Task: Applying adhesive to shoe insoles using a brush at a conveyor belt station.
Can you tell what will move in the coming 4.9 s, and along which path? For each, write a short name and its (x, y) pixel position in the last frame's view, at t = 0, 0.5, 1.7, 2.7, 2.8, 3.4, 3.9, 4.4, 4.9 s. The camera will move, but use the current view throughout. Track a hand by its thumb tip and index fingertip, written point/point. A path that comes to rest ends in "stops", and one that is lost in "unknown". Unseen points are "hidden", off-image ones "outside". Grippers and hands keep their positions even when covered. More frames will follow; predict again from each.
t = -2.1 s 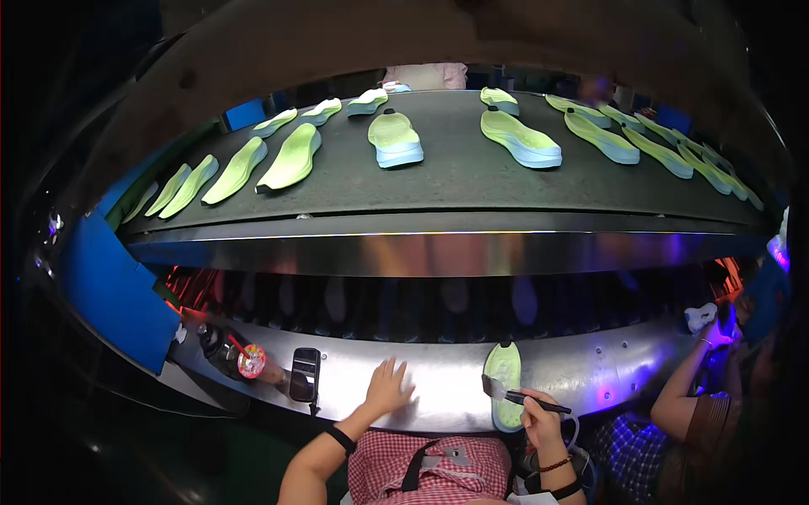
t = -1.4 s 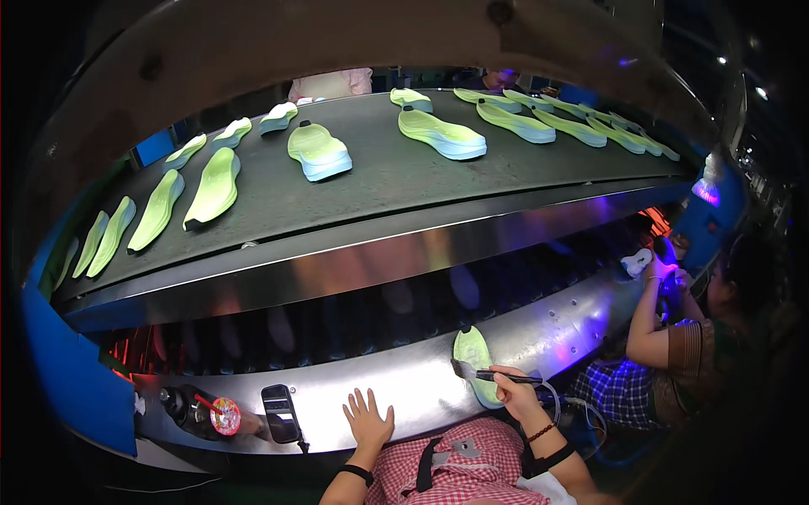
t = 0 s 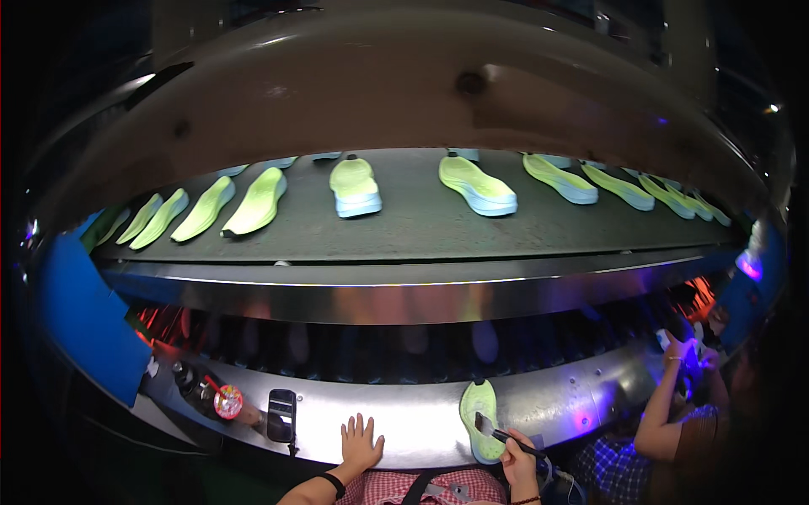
black adhesive brush: (508, 438) (509, 442) (509, 440) (518, 420) (512, 416) (492, 389) (474, 397) (498, 398) (498, 439)
green and blue shoe sole: (355, 186) (355, 186) (488, 215) (432, 412) (444, 411) (457, 416) (460, 414) (456, 416) (439, 395)
left hand: (381, 439)/(368, 419) (356, 308)/(351, 282) (464, 245)/(451, 235) (409, 433)/(433, 428) (417, 428)/(449, 426) (417, 393)/(467, 398) (428, 392)/(465, 391) (419, 390)/(468, 392) (403, 379)/(451, 374)
right hand: (508, 442)/(509, 431) (511, 446)/(513, 436) (513, 443)/(509, 435) (516, 425)/(518, 415) (513, 419)/(513, 408) (489, 391)/(487, 385) (465, 396)/(466, 386) (486, 402)/(487, 391) (474, 444)/(471, 431)

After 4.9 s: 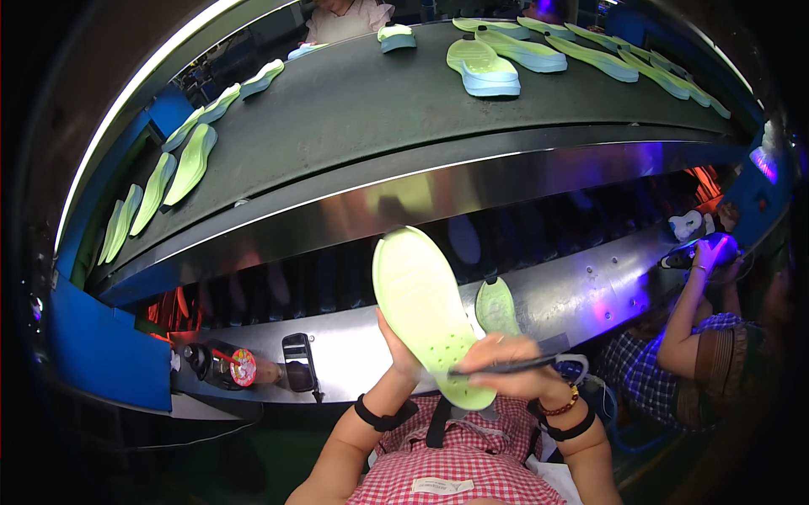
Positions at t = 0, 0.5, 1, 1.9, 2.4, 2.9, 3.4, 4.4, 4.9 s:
black adhesive brush: (499, 367) (499, 384) (496, 373) (509, 374) (516, 392) (522, 389) (532, 387) (500, 353) (496, 355)
green and blue shoe sole: (427, 316) (382, 304) (375, 298) (382, 292) (472, 272) (487, 332) (469, 341) (444, 349) (421, 335)
left hand: (383, 305)/(437, 288) (325, 317)/(394, 272) (318, 315)/(381, 266) (314, 313)/(390, 260) (412, 333)/(447, 305) (433, 336)/(457, 338) (399, 337)/(426, 329) (397, 318)/(457, 309) (360, 318)/(423, 290)
right hand: (471, 377)/(465, 361) (484, 382)/(474, 369) (489, 383)/(480, 370) (497, 390)/(486, 380) (499, 409)/(487, 395) (517, 403)/(499, 395) (529, 398)/(517, 389) (488, 358)/(484, 346) (486, 363)/(481, 347)

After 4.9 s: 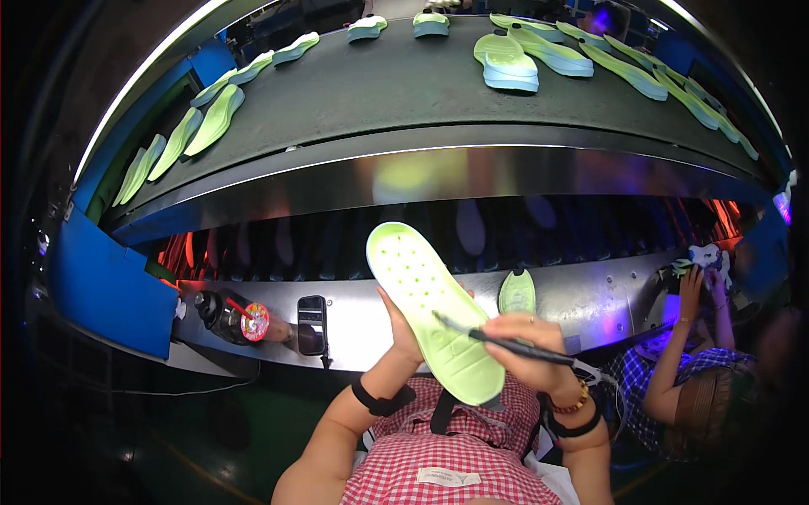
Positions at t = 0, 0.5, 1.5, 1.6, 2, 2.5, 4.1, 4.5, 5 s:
black adhesive brush: (503, 342) (496, 394) (520, 353) (516, 349) (505, 386) (518, 364) (521, 340) (563, 320) (578, 352)
green and blue shoe sole: (432, 313) (416, 291) (412, 258) (435, 245) (450, 235) (470, 227) (506, 304) (505, 311) (464, 220)
left hand: (375, 288)/(441, 269) (344, 283)/(415, 242) (339, 273)/(427, 233) (371, 310)/(460, 268) (395, 292)/(446, 267) (400, 282)/(453, 259) (449, 305)/(477, 306) (458, 320)/(485, 323) (375, 260)/(419, 246)
right hand: (492, 348)/(491, 332) (483, 393)/(477, 379) (514, 370)/(510, 350) (520, 360)/(516, 342) (489, 392)/(483, 376) (508, 375)/(506, 357) (529, 354)/(520, 336) (558, 320)/(555, 310) (579, 357)/(575, 346)

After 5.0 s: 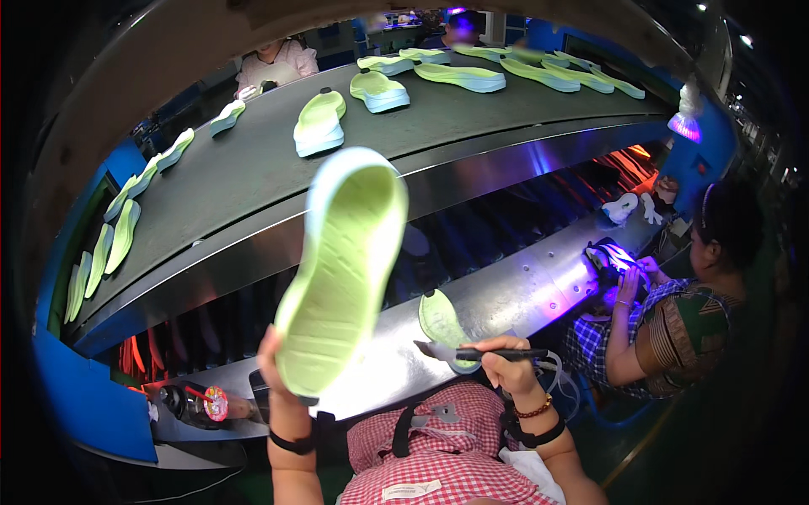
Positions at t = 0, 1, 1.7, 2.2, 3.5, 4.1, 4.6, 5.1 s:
black adhesive brush: (482, 353) (458, 340) (464, 337) (468, 335) (415, 299) (398, 338) (406, 327) (422, 319)
green and blue shoe sole: (341, 271) (202, 181) stops
green and blue shoe sole: (320, 122) (328, 113) (452, 104) (330, 167) (392, 338) (386, 329) (389, 335) (379, 329)
left hand: (272, 328)/(305, 307) (336, 131)/(350, 92) (452, 110)/(453, 97) (322, 220)/(304, 217) (349, 330)/(397, 314) (345, 323)/(381, 307) (341, 323)/(387, 303) (333, 321)/(377, 299)
right hand: (485, 358)/(476, 350) (459, 342)/(451, 340) (464, 339)/(456, 338) (466, 336)/(461, 331) (410, 304)/(407, 296) (398, 346)/(391, 335) (397, 332)/(391, 322) (408, 343)/(399, 329)

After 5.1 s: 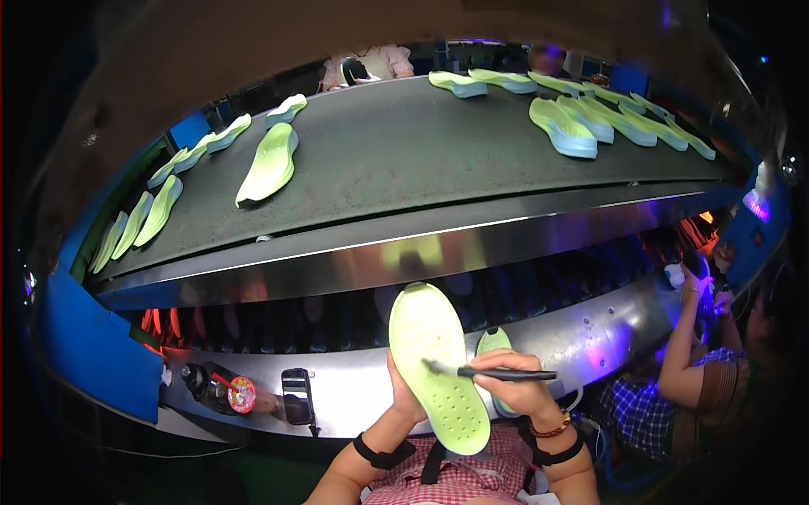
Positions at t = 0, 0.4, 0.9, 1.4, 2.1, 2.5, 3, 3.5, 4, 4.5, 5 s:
black adhesive brush: (490, 372) (481, 395) (480, 397) (476, 394) (474, 391) (478, 392) (487, 391) stops
green and blue shoe sole: (437, 369) (440, 373) (438, 385) (438, 377) (439, 368) (441, 369) (446, 368) (449, 373) (453, 378) hidden hidden
left hand: (389, 351)/(440, 336) (387, 359)/(436, 342) (390, 370)/(434, 356) unknown
right hand: (469, 394)/(464, 379) (470, 406)/(466, 392) (469, 403)/(469, 390) (466, 403)/(465, 390) (461, 379)/(464, 358) (463, 381)/(470, 356) (470, 386)/(479, 357) (475, 398)/(487, 364) (478, 404)/(492, 365) (473, 395)/(490, 352) (478, 404)/(499, 356)

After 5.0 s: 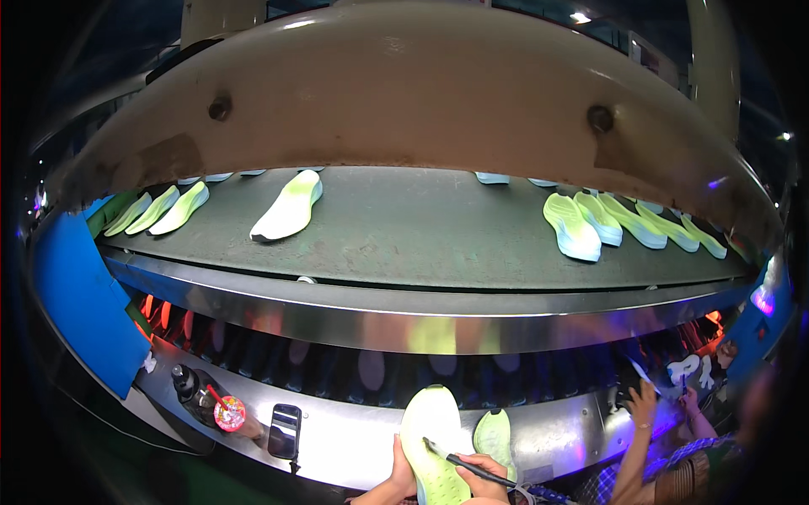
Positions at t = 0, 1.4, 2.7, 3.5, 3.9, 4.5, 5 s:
black adhesive brush: (469, 466) (497, 477) (507, 476) (510, 487) (501, 489) (509, 503) (525, 491)
green and blue shoe sole: hidden (464, 450) (428, 418) (419, 411) (467, 389) (513, 445) (490, 455)
right hand: (460, 476)/(489, 435) (484, 481)/(492, 466) (499, 486)/(499, 472) (506, 492)/(506, 478) (495, 497)/(492, 483) outside/(497, 502) (524, 501)/(517, 492)

